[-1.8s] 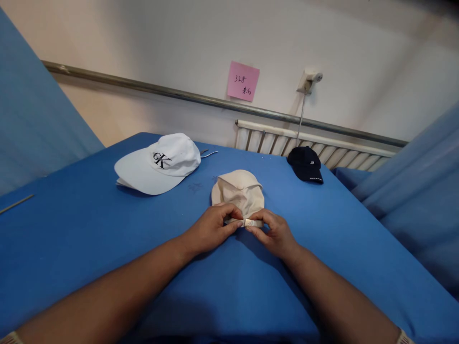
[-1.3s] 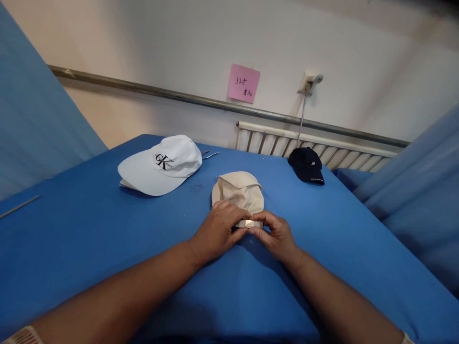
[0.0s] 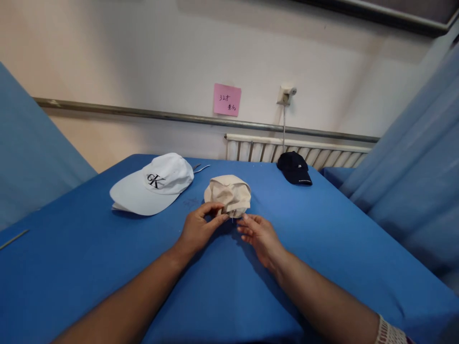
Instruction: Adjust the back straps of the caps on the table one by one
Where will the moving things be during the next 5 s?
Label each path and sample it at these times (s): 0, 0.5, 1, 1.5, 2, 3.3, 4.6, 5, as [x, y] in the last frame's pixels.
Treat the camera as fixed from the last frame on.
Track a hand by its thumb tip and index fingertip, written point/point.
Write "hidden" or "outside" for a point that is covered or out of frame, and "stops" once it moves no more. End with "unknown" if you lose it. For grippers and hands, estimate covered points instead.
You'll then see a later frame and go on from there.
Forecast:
left hand: [228, 216]/[225, 210] [219, 212]/[217, 216] [217, 211]/[221, 203] [236, 226]/[235, 219] [229, 217]/[229, 212] [234, 219]/[233, 214] [234, 220]/[234, 222] [235, 226]/[233, 219]
right hand: [243, 215]/[243, 217] [250, 210]/[253, 208] [249, 208]/[249, 209] [247, 210]/[247, 210] [241, 220]/[240, 225] [246, 213]/[246, 219] [240, 220]/[240, 219] [240, 222]/[241, 218]

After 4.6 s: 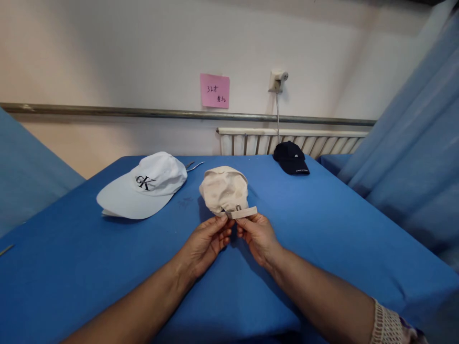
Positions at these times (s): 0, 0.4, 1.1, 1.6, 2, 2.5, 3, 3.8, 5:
left hand: [229, 218]/[230, 220] [230, 225]/[228, 217] [227, 222]/[228, 216] [227, 220]/[226, 216] [228, 222]/[229, 219] [227, 222]/[228, 219] [228, 222]/[227, 219] [224, 214]/[224, 217] [222, 210]/[226, 216]
right hand: [235, 218]/[236, 216] [235, 220]/[236, 215] [231, 221]/[231, 211] [232, 221]/[231, 217] [233, 218]/[232, 222] [231, 223]/[230, 221] [233, 221]/[231, 225] [232, 218]/[230, 220] [233, 216]/[225, 207]

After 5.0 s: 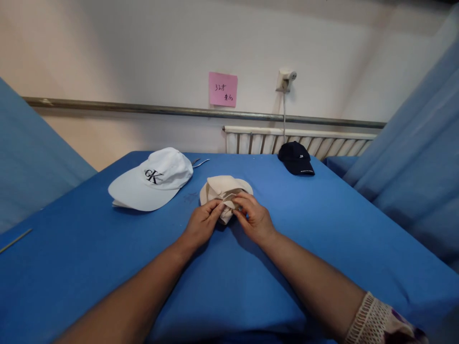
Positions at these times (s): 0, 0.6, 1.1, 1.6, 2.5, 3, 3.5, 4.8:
left hand: [227, 205]/[230, 211] [223, 202]/[224, 209] [228, 208]/[229, 211] [230, 215]/[234, 211] [231, 219]/[234, 217] [229, 215]/[230, 215] [238, 222]/[242, 219] [239, 212]/[237, 209]
right hand: [237, 211]/[229, 202] [238, 210]/[237, 203] [240, 210]/[234, 206] [239, 214]/[235, 207] [239, 212]/[239, 219] [240, 206]/[245, 210] stops

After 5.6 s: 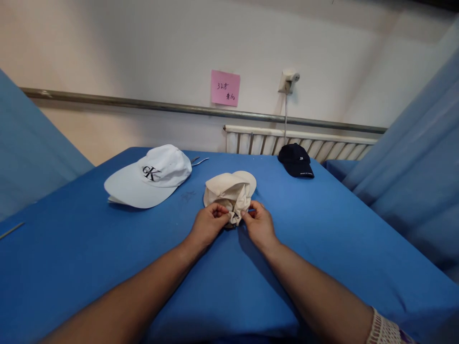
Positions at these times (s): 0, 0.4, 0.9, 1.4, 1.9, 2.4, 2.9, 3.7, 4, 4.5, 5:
left hand: [232, 215]/[228, 215] [235, 217]/[229, 220] [236, 217]/[234, 215] [234, 219]/[238, 215] [234, 217]/[236, 216] [238, 221]/[238, 203] [233, 219]/[239, 202] [234, 214]/[232, 213] [234, 211]/[229, 212] stops
right hand: [241, 211]/[240, 206] [239, 215]/[237, 208] [239, 211]/[239, 205] [239, 211]/[238, 206] [238, 210]/[238, 206] [243, 205]/[245, 208] [242, 211]/[252, 211] [239, 209]/[238, 211] [235, 218]/[234, 216] [234, 217]/[232, 219] [235, 217]/[236, 218]

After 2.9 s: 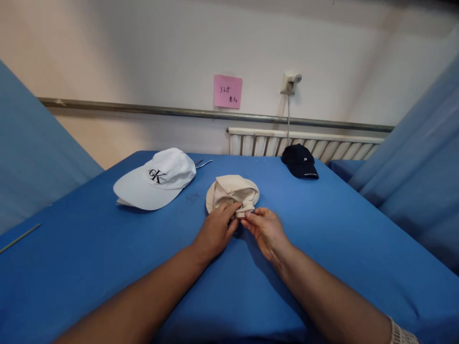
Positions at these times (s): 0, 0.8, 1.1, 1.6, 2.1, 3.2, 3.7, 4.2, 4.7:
left hand: [237, 220]/[243, 204] [238, 215]/[236, 215] [237, 212]/[233, 213] [237, 215]/[234, 216] [235, 213]/[232, 214] [235, 217]/[233, 214] [233, 213]/[229, 213] [228, 215]/[233, 211] [234, 216]/[236, 214]
right hand: [245, 212]/[255, 212] [243, 211]/[242, 213] [239, 219]/[237, 218] [238, 218]/[236, 220] [239, 218]/[240, 219] [245, 215]/[240, 215] [239, 216]/[235, 213] [243, 215]/[239, 213] [243, 212]/[238, 211]

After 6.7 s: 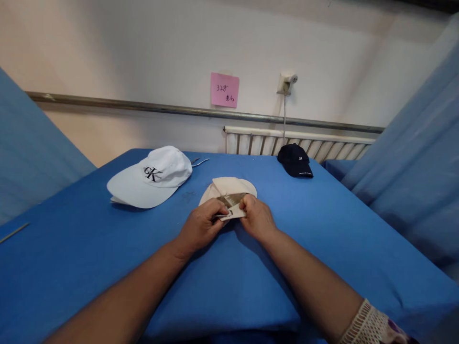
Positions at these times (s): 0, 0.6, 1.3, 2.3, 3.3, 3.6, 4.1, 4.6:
beige cap: [229, 197] [227, 194] [237, 190] [233, 191] [233, 193] [234, 197] [230, 200] [231, 211]
left hand: [222, 220]/[227, 217] [216, 214]/[223, 213] [223, 209]/[222, 208] [216, 211]/[217, 202] [220, 213]/[222, 208] [211, 204]/[205, 196] [213, 196]/[211, 202] [217, 202]/[214, 210]
right hand: [244, 214]/[239, 209] [243, 213]/[243, 214] [248, 204]/[251, 204] [247, 213]/[246, 202] [255, 199]/[248, 198] [250, 200]/[247, 198] [249, 209]/[242, 201] [252, 206]/[261, 192]

